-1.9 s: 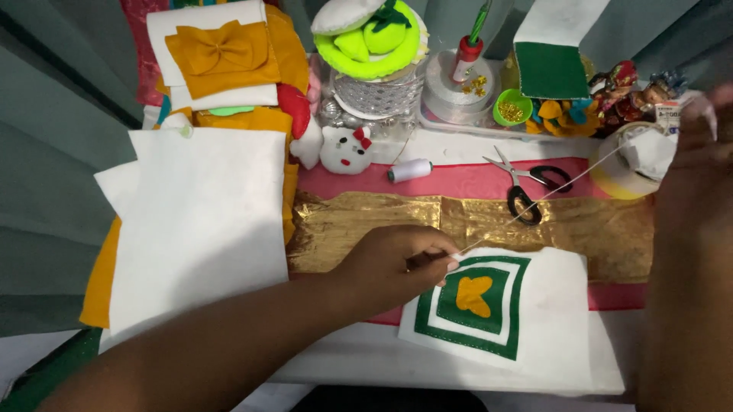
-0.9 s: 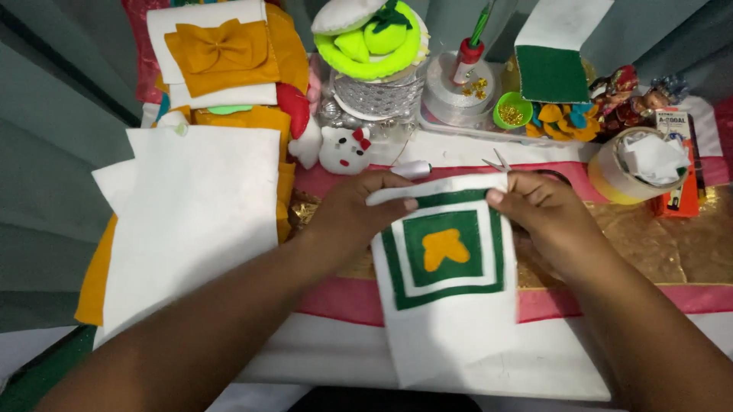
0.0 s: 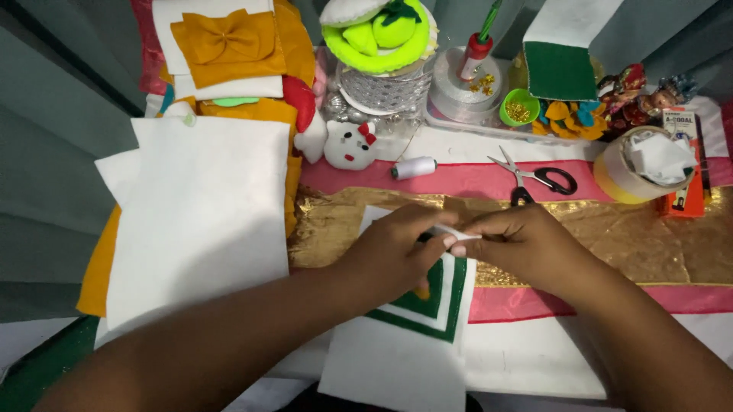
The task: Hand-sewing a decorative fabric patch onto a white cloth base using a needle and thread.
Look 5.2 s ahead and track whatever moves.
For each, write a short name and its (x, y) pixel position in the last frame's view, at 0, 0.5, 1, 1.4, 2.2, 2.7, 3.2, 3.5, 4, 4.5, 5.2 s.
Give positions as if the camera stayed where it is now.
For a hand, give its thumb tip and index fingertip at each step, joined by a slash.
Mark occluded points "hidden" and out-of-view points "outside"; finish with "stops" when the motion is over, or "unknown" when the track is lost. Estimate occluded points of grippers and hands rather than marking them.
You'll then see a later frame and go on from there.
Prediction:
white cloth with green and yellow patch: (403, 318) (401, 319) (396, 316) (399, 308) (397, 308) (398, 307) (397, 305) (399, 305) (399, 303) (402, 301) (404, 298)
needle with white thread: (460, 235) (579, 206) (513, 217) (459, 225) (454, 232) (454, 232) (448, 235) (450, 236) (452, 239) (455, 242) hidden
left hand: (447, 239)/(460, 216) (443, 236)/(449, 251) (447, 239)/(452, 244) (441, 227)/(443, 228) (436, 230)/(443, 233) (436, 230)/(443, 233) (437, 235)/(437, 237) (437, 241)/(432, 238) (436, 238)/(436, 234) (444, 234)/(448, 229) (439, 232)/(442, 227)
right hand: (454, 246)/(446, 243) (622, 122)/(594, 135) (544, 200)/(511, 218) (480, 234)/(473, 227) (476, 242)/(469, 236) (477, 242)/(465, 232) (464, 248)/(464, 241) (464, 251)/(466, 246) (449, 262)/(449, 243) (444, 261)/(459, 242) (462, 260)/(461, 280)

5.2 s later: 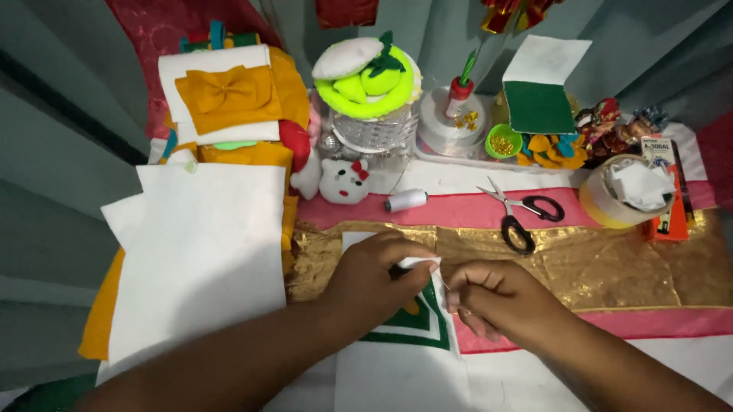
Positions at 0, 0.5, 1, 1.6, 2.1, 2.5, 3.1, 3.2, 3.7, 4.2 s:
white cloth with green and yellow patch: (401, 334) (400, 334) (400, 333) (396, 333) (398, 334) (400, 336) (400, 334) (400, 334) (398, 339) (398, 361)
needle with white thread: hidden hidden hidden (442, 282) (447, 281) (447, 278) (449, 274) (449, 273) (467, 254) (487, 256)
left hand: (432, 268)/(435, 262) (430, 268)/(435, 265) (426, 267)/(432, 262) (426, 267)/(433, 270) (427, 270)/(431, 278) (432, 277)/(429, 272) (433, 265)/(435, 260) (434, 267)/(435, 263) (437, 279)/(443, 277) (451, 315)/(461, 312)
right hand: (457, 293)/(456, 313) (448, 288)/(442, 295) (451, 287)/(436, 292) (452, 289)/(437, 290) (452, 288)/(436, 290) (451, 285)/(444, 291) (442, 296)/(446, 287) (442, 290)/(451, 288) (472, 251)/(477, 251) (483, 240)/(485, 232)

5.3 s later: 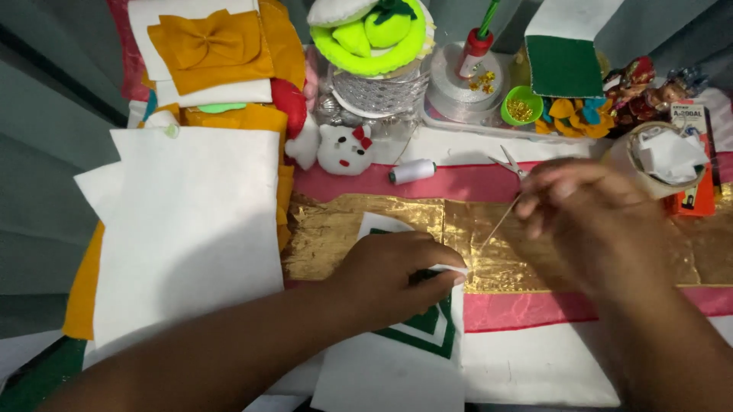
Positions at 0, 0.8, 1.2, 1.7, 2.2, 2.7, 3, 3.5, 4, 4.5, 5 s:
white cloth with green and yellow patch: (396, 333) (395, 331) (393, 331) (392, 329) (394, 325) (396, 318) stops
needle with white thread: (514, 204) (598, 116) (655, 108) hidden hidden hidden (457, 248) (465, 239) (454, 253) stops
left hand: (456, 276)/(461, 277) (454, 276)/(460, 275) (453, 275)/(458, 274) (451, 270)/(456, 274) (446, 254)/(448, 257) (443, 250)/(446, 250) (443, 248)/(445, 249) (441, 243)/(445, 244) (443, 244)/(444, 244) (444, 248)/(443, 252) (444, 255)/(439, 247)
right hand: (549, 188)/(538, 191) (731, 122)/(708, 100) outside/(729, 112) unknown

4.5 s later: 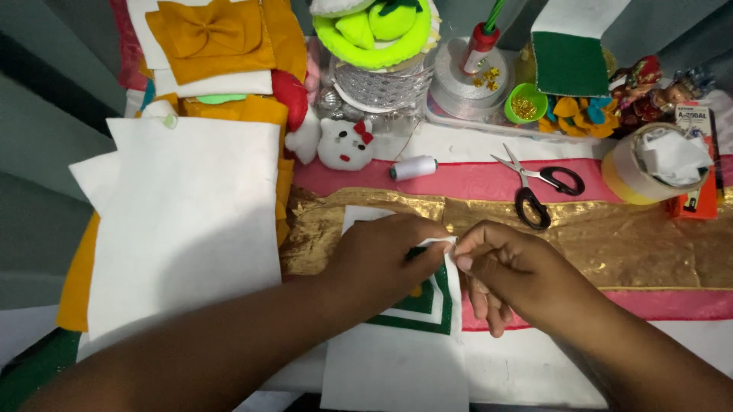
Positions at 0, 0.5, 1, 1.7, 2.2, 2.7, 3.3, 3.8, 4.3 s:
needle with white thread: (454, 254) (455, 253) (460, 250) (468, 247) (476, 232) (550, 169) (462, 259) (465, 251) (470, 253)
left hand: (444, 246)/(443, 250) (444, 254)/(439, 246) (440, 252)/(443, 243) (452, 260)/(452, 260) (456, 269)/(460, 267) (454, 272)/(460, 271) (443, 262)/(457, 255) (443, 260)/(464, 248) (442, 260)/(462, 250)
right hand: (463, 257)/(459, 270) (459, 257)/(457, 270) (462, 274)/(462, 245) (449, 275)/(468, 238) (488, 207)/(492, 210) (598, 132)/(603, 136) (469, 262)/(461, 257) (470, 243)/(464, 238) (469, 272)/(459, 249)

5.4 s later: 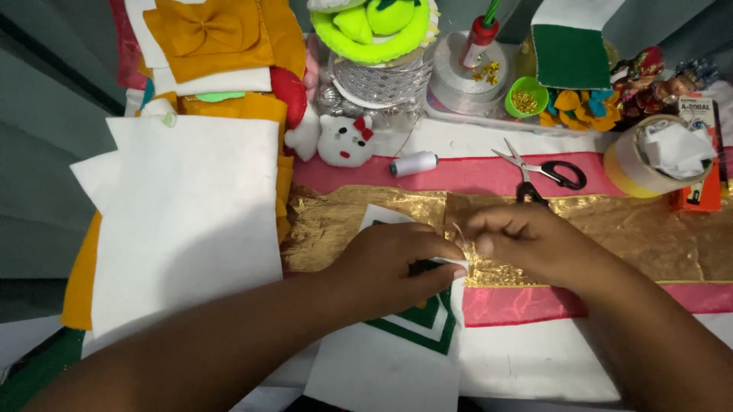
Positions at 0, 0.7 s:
needle with white thread: (460, 233) (473, 244)
right hand: (476, 247)/(459, 240) (481, 238)/(478, 245)

